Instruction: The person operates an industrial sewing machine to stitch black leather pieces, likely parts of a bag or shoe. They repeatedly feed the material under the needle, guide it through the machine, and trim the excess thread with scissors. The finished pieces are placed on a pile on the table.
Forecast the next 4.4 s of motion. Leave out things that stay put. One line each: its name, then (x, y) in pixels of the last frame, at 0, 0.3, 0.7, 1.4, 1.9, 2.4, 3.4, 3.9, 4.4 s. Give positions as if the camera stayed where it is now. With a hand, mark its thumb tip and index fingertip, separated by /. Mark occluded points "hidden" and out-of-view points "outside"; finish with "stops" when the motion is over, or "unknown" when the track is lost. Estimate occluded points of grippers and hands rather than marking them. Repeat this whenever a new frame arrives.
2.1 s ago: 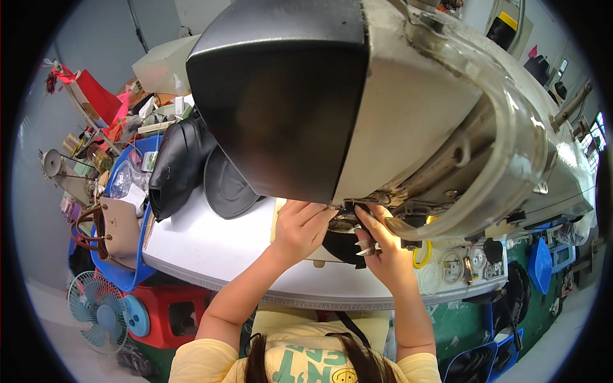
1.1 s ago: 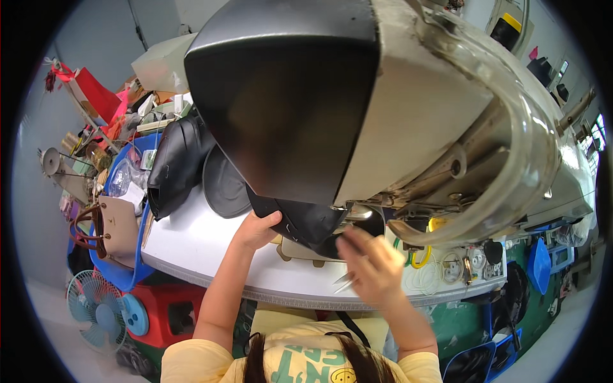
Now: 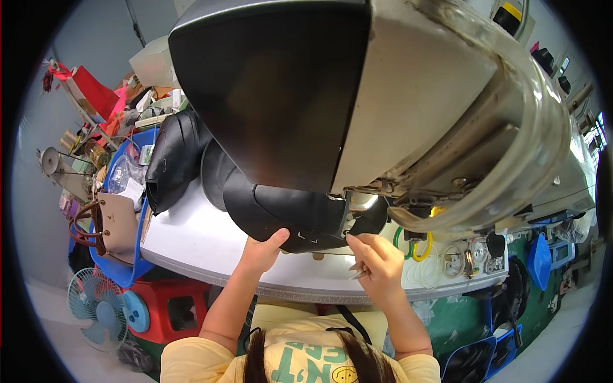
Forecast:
small thread snips: (360, 271) (362, 267) (363, 261) (353, 264) (367, 259) (386, 242) (385, 227) (357, 257) (276, 204)
black leather shoe upper: (299, 216) (301, 217) (301, 212) (314, 223) (312, 235) (323, 239) (332, 231) (293, 199) (246, 219)
left hand: (283, 231)/(286, 211) (286, 228)/(285, 207) (293, 220)/(287, 199) (260, 216)/(294, 205) (285, 269)/(297, 250) (314, 277)/(328, 285) (349, 316)/(351, 282) (272, 193)/(277, 176) (228, 227)/(243, 224)
right hand: (356, 260)/(351, 242) (361, 249)/(352, 235) (354, 236)/(356, 222) (360, 246)/(346, 220) (373, 244)/(356, 219) (384, 232)/(365, 213) (392, 221)/(371, 195) (333, 244)/(348, 219) (270, 206)/(279, 199)

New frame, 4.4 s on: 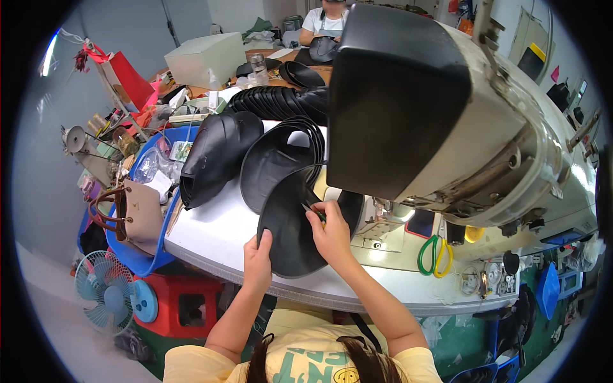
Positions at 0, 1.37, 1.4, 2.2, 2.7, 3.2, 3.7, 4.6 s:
small thread snips: (315, 212) hidden hidden (355, 256) (389, 285) (384, 257) stops
black leather shoe upper: (301, 220) (289, 176) stops
black leather shoe upper: (217, 156) (215, 159) (216, 158) (322, 237) (365, 240) (387, 231) stops
left hand: (266, 229)/(280, 228) (179, 175)/(184, 160) (175, 183)/(179, 168) (284, 247)/(294, 231) (314, 234)/(322, 220) (363, 226)/(373, 212) (361, 231)/(379, 217) (364, 225)/(373, 216)
right hand: (309, 213)/(318, 208) (436, 360)/(416, 356) (399, 340)/(379, 320) (336, 252)/(355, 249) (377, 274)/(378, 259) (372, 260)/(392, 224) (372, 261)/(388, 224) (378, 257)/(389, 223)

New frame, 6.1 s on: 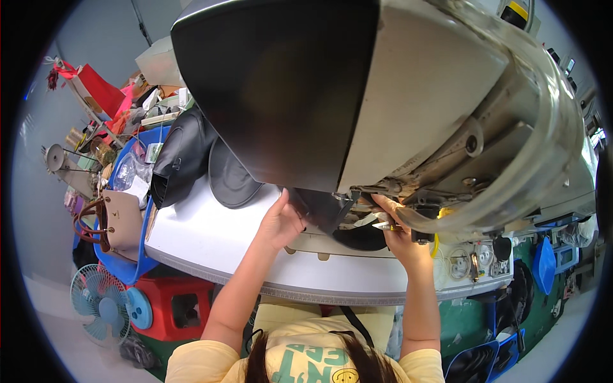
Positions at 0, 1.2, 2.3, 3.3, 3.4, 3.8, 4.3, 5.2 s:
small thread snips: (381, 224) (357, 280) (340, 258) (373, 254) (372, 254) (374, 254) (388, 240) (400, 255)
black leather shoe upper: (330, 215) (310, 216) (307, 210) (317, 238) (317, 238) (318, 241) (327, 241) (342, 204)
left hand: (290, 194)/(301, 185) (292, 236)/(293, 212) (306, 222)/(300, 201) (297, 275)/(308, 261) (298, 275)/(310, 263) (300, 276)/(313, 263) (322, 279)/(334, 273) (307, 218)/(315, 190)
right hand: (391, 222)/(380, 203) (359, 266)/(354, 250) (339, 246)/(348, 222) (380, 242)/(365, 218) (382, 243)/(364, 218) (387, 240)/(364, 218) (393, 231)/(373, 213) (381, 242)/(384, 222)

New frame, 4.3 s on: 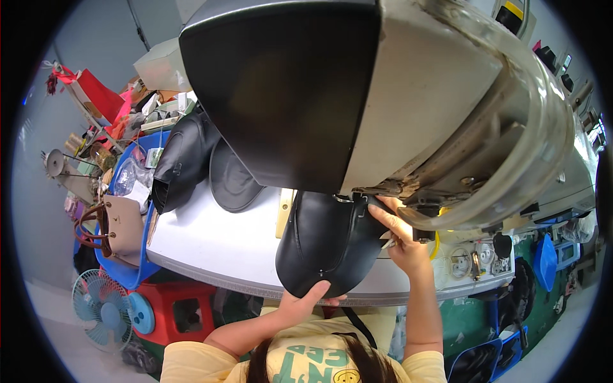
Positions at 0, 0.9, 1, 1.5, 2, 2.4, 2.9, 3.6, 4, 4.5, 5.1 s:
small thread snips: (389, 240) (401, 254) (388, 269) (286, 204) (277, 203) (274, 213) (306, 227) (293, 246) (406, 249) (407, 238) (408, 235)
black leather shoe upper: (328, 242) (342, 208) (304, 200) (244, 228) (233, 224) (219, 211) (228, 177) stops
black leather shoe upper: (183, 161) (183, 161) (183, 161) (183, 161) (183, 161) (183, 161) (183, 161) (248, 203) (356, 237) (359, 234) (360, 232)
left hand: (324, 280)/(336, 275) (308, 221)/(315, 192) (285, 195)/(288, 176) (232, 232)/(249, 234) (228, 236)/(243, 230) (202, 219)/(214, 216) (201, 170)/(196, 156) (204, 219)/(206, 200) (313, 231)/(321, 220) (329, 215)/(337, 203) (329, 210)/(336, 202)
right hand: (393, 231)/(373, 213) (381, 242)/(384, 223) (360, 252)/(369, 233) (280, 206)/(289, 200) (270, 202)/(280, 199) (268, 211)/(276, 211) (290, 224)/(298, 224) (275, 248)/(288, 207) (372, 246)/(375, 225) (380, 232)/(385, 211) (382, 227)/(387, 209)

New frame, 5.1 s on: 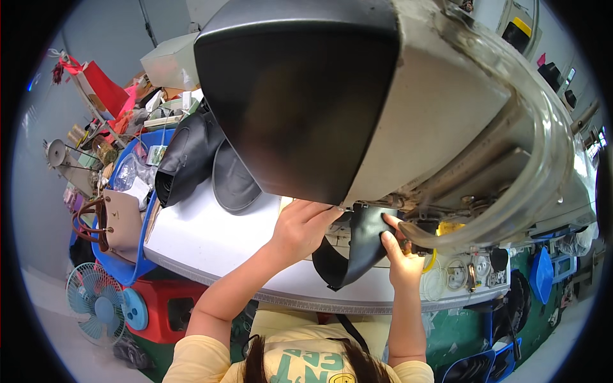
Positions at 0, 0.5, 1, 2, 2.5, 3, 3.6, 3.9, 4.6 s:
small thread snips: (406, 246) (351, 271) (360, 264) (338, 291) (335, 283) (344, 283) (357, 278) (359, 274) (346, 277)
black leather shoe upper: (359, 241) (353, 236) (351, 236) (333, 221) (311, 224) (309, 224) (308, 225) (307, 226) (305, 221)
left hand: (330, 218)/(338, 210) (330, 221)/(336, 210) (329, 216)/(335, 208) (289, 206)/(296, 198) (286, 221)/(294, 203) (286, 231)/(290, 212) (288, 235)/(289, 213) (289, 231)/(286, 208) (294, 226)/(289, 202)
right hand: (381, 237)/(387, 220) (341, 260)/(352, 229) (353, 250)/(359, 222) (346, 265)/(345, 254) (343, 275)/(339, 254) (352, 275)/(344, 255) (366, 269)/(353, 247) (369, 264)/(355, 243) (344, 259)/(345, 236)

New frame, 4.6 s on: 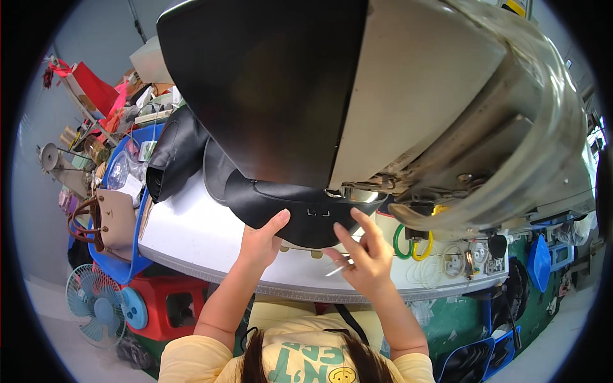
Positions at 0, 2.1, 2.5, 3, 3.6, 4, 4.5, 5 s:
small thread snips: (340, 266) (388, 233) (392, 216) (393, 224) (285, 211) (265, 191) (275, 217) (288, 226)
black leather shoe upper: (297, 209) (325, 238) (325, 228) (341, 217) (255, 209) (249, 214) (233, 163) (230, 154)
left hand: (285, 214)/(279, 190) (316, 277)/(333, 288) (323, 264)/(339, 276) (332, 238)/(343, 207) (235, 212)/(249, 214) (237, 226)/(251, 231) (215, 174)/(217, 173) (154, 171)/(157, 151)
right hand: (338, 247)/(338, 223) (380, 228)/(368, 213) (390, 216)/(372, 196) (395, 212)/(375, 192) (283, 214)/(289, 203) (264, 194)/(271, 190) (272, 219)/(277, 218) (278, 228)/(284, 223)

